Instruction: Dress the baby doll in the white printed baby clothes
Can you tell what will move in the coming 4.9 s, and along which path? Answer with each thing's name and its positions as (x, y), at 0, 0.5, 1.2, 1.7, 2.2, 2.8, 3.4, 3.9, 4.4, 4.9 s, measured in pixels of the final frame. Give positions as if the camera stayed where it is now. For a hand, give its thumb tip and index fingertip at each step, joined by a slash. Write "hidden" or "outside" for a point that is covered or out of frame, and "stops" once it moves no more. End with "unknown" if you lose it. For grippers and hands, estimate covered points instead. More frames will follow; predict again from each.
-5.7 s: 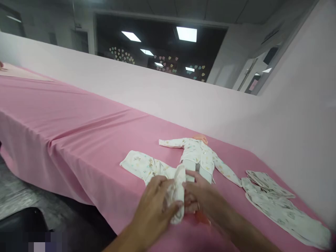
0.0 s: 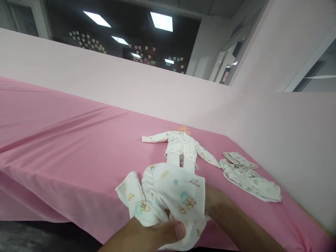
white printed baby pants: (165, 200) (154, 206) (143, 213) (153, 206) (154, 199) (158, 193) (164, 174) (161, 172) (164, 168) (166, 164)
baby doll in white printed shirt: (182, 150) (182, 150) (182, 150) (178, 150) (177, 150) (175, 148) (173, 145) (175, 146) (178, 144) (179, 144)
left hand: (182, 218)/(186, 189) (153, 203)/(159, 194) (145, 184)/(148, 186) (164, 183)/(167, 182) (165, 173)/(175, 175) (160, 176)/(172, 171) (172, 186)/(169, 187) (166, 187)/(172, 192) (164, 181)/(168, 187) (163, 173)/(167, 170)

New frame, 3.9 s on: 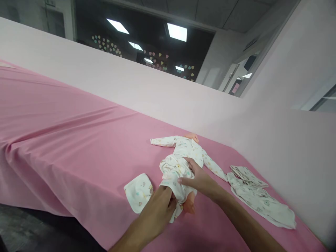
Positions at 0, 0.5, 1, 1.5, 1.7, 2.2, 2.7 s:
white printed baby pants: (171, 179) (172, 176) (175, 171) (177, 174) (183, 169) (185, 165) (197, 182)
baby doll in white printed shirt: (187, 155) (189, 152) (190, 152) (193, 153) (192, 152) (190, 153) (195, 155)
left hand: (176, 196)/(181, 202) (173, 189)/(176, 196) (173, 181)/(176, 178) (173, 170)/(174, 164) (167, 164)/(166, 165) (162, 181)/(163, 185) (197, 156)/(194, 153)
right hand: (179, 178)/(181, 157) (187, 167)/(185, 155) (184, 153)/(185, 145) (180, 185)/(184, 187) (201, 163)/(203, 167) (210, 168)/(212, 162) (217, 193)/(215, 203)

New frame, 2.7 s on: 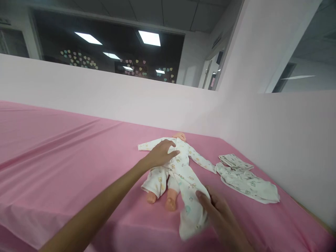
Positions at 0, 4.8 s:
white printed baby pants: (180, 182) (179, 190)
right hand: (198, 189)/(199, 200) (205, 204)/(196, 193)

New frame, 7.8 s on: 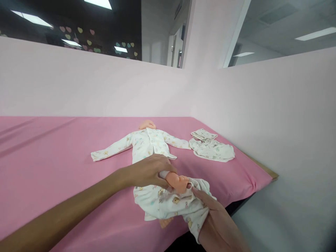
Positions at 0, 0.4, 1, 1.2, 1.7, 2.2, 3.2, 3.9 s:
white printed baby pants: (172, 202) (175, 200) (174, 201) (171, 188) (169, 190) (174, 187) (164, 186) (158, 194)
left hand: (174, 187)/(174, 180) (174, 179)/(179, 177) (167, 182)/(172, 188) (181, 204)/(187, 187) (178, 197)/(183, 190) (166, 183)/(172, 185) (153, 189)/(151, 173) (144, 191)/(146, 187)
right hand: (192, 184)/(187, 178) (195, 186)/(189, 179) (183, 175)/(179, 177) (185, 178)/(175, 178) (184, 180)/(177, 182) unknown

